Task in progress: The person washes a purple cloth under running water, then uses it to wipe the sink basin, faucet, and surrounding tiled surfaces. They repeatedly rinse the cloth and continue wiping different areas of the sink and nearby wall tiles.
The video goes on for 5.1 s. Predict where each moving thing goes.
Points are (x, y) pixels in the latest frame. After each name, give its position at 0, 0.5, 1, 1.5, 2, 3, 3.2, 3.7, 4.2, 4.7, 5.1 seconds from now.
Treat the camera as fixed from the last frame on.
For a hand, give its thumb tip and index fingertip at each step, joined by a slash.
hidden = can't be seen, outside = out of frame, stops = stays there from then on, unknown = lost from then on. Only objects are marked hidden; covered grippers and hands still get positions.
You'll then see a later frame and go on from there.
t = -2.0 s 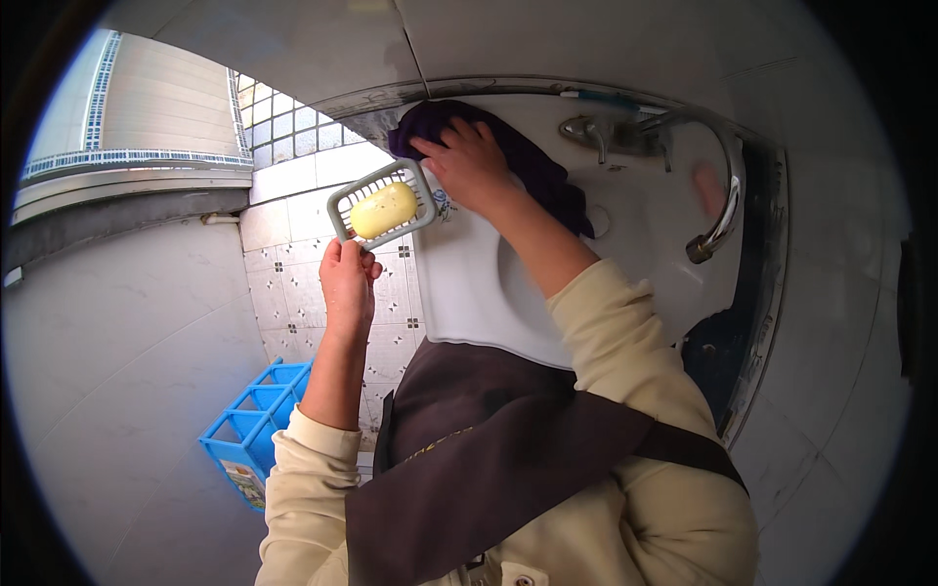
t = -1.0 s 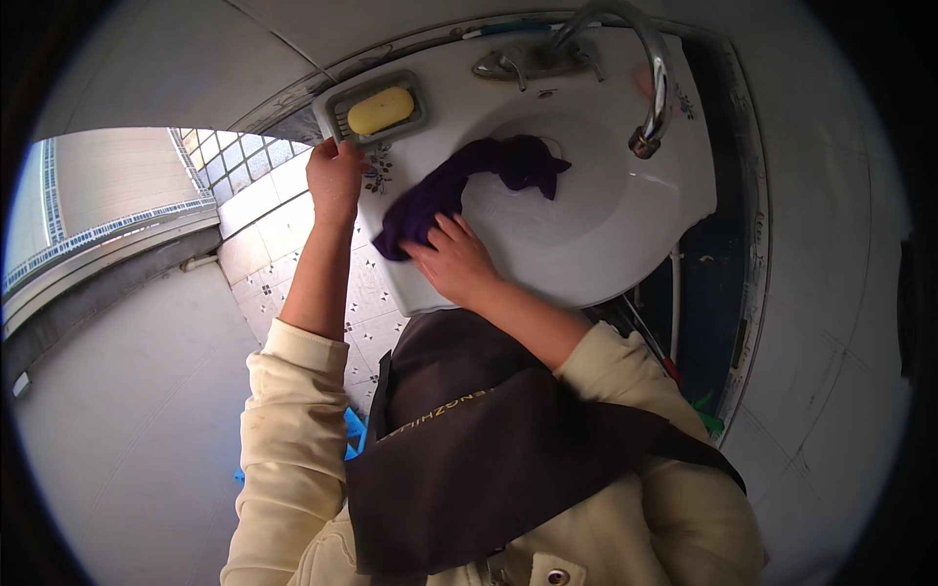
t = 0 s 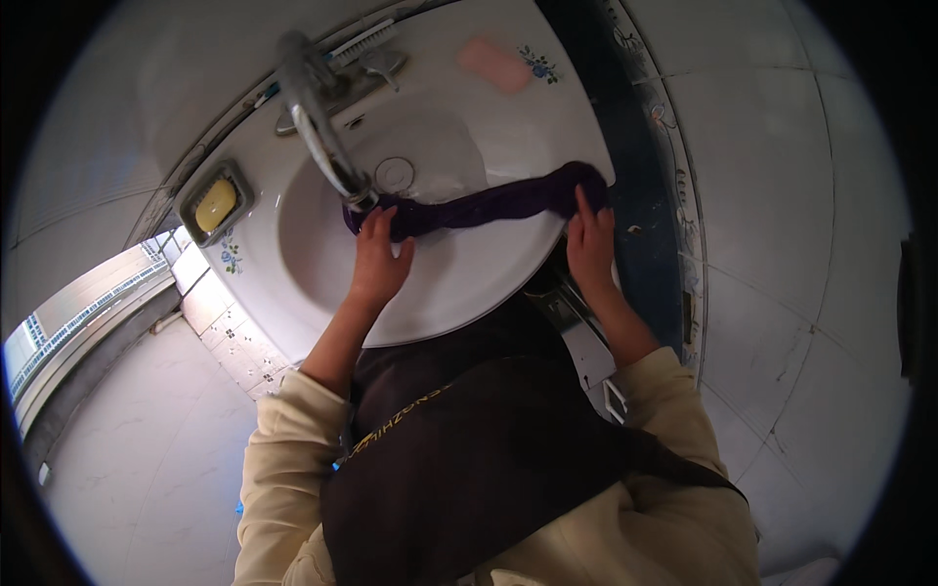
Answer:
purple cloth: (484, 205) (519, 168) (493, 109) (486, 93) (524, 106) (502, 61) (504, 62) (497, 158) (411, 178) (350, 165) (357, 212)
pink soap bar: (494, 64) (494, 64) (485, 62) (437, 56) (475, 36) (485, 18) stops
left hand: (405, 238)/(390, 207) (484, 213)/(467, 184) (447, 123)/(438, 119) (447, 82)/(424, 82) (493, 100)/(471, 76) (471, 65)/(453, 47) (470, 62)/(448, 42) (460, 181)/(456, 160) (382, 205)/(373, 193) (346, 215)/(330, 207) (381, 271)/(375, 251)
right hand: (571, 217)/(572, 188) (567, 186)/(576, 151) (501, 133)/(516, 90) (505, 121)/(502, 82) (547, 133)/(541, 91) (498, 81)/(493, 47) (503, 82)/(497, 48) (515, 195)/(500, 160) (432, 168)/(429, 156) (357, 162)/(356, 139) (366, 253)/(355, 233)

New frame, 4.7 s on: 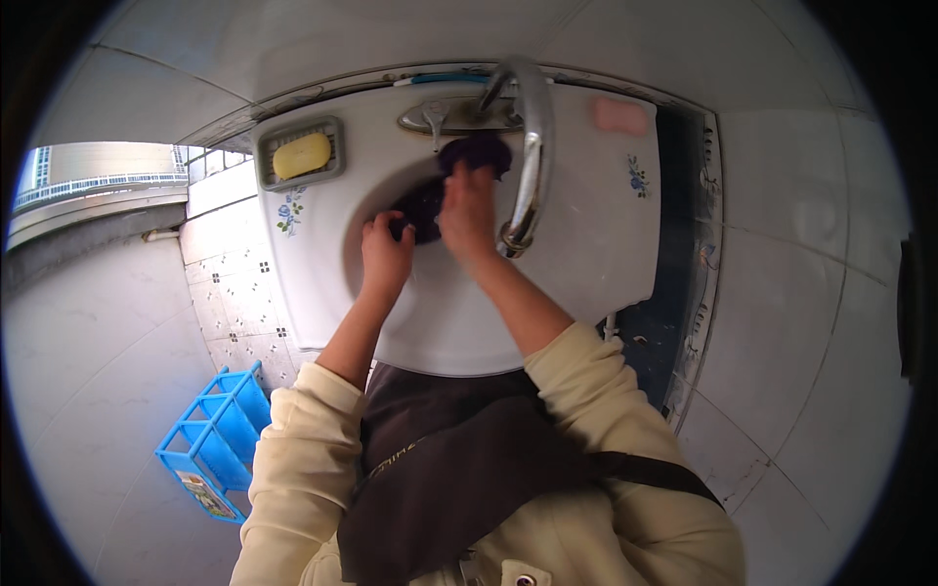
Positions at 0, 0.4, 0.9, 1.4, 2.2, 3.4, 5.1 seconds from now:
purple cloth: (440, 183) (421, 228) (466, 186) (419, 215) (447, 195) (402, 176) (528, 236)
left hand: (413, 226)/(401, 212) (418, 293)/(419, 272) (416, 259)/(412, 227) (400, 270)/(395, 237) (430, 280)/(422, 252) (396, 227)/(405, 221) (456, 261)/(454, 261)
right hand: (450, 184)/(458, 163) (414, 271)/(410, 247) (469, 198)/(492, 178) (412, 267)/(406, 237) (438, 233)/(437, 205) (394, 227)/(385, 194) (526, 290)/(533, 268)

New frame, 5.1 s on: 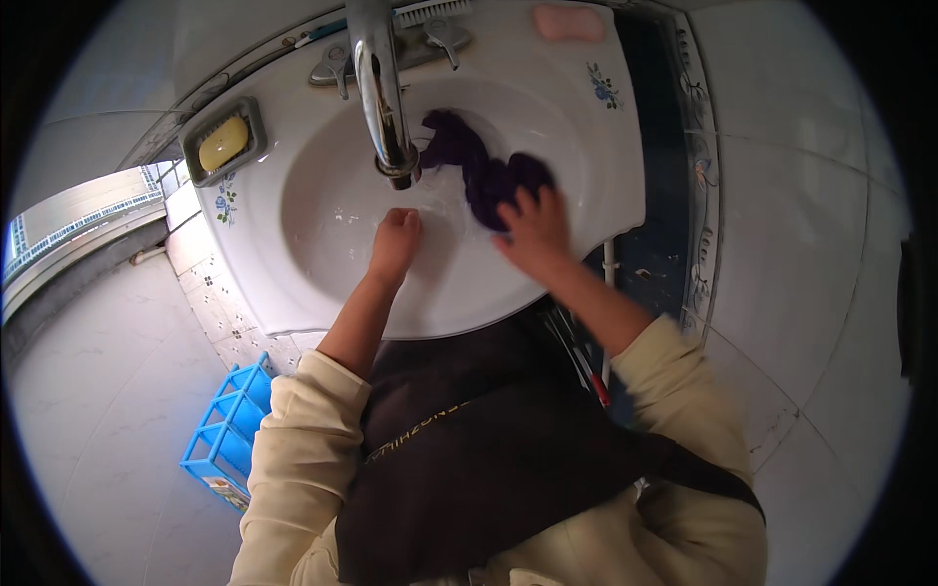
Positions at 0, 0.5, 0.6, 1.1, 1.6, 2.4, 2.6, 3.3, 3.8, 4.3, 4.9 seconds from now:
purple cloth: (488, 173) (547, 172) (565, 168) (480, 251) (440, 285) (428, 128) (396, 138) (266, 181) (317, 266) (416, 143) (399, 116)
left hand: (415, 214)/(416, 215) (425, 228)/(415, 217) (427, 231)/(418, 217) (429, 254)/(424, 228) (340, 254)/(340, 234) (325, 245)/(323, 223) (322, 243)/(312, 216) (243, 269)/(236, 237) (250, 267)/(243, 236) (334, 245)/(315, 214) (349, 238)/(336, 218)
right hand: (496, 231)/(501, 207) (576, 199)/(568, 178) (595, 197)/(595, 174) (500, 300)/(497, 276) (451, 349)/(441, 333) (420, 161)/(430, 141) (388, 119)/(387, 127) (250, 218)/(252, 195) (318, 310)/(302, 287) (415, 165)/(410, 143) (393, 116)/(428, 95)

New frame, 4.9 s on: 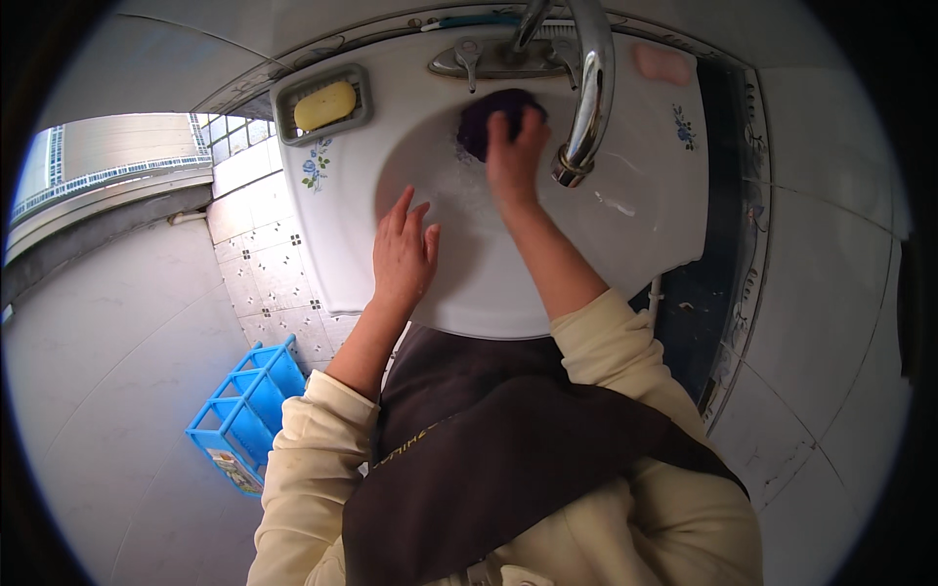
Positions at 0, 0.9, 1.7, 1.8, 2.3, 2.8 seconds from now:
purple cloth: (498, 120) (596, 117) (612, 128) (618, 154) (636, 145) (644, 193)
left hand: (433, 229)/(423, 207) (433, 229)/(425, 213) (473, 228)/(467, 217) (489, 231)/(483, 220) (510, 253)/(501, 242) (511, 264)/(509, 247)
right hand: (494, 120)/(527, 107) (579, 153)/(596, 121) (631, 154)/(636, 134) (631, 198)/(636, 177) (670, 135)/(678, 119) (683, 206)/(699, 188)

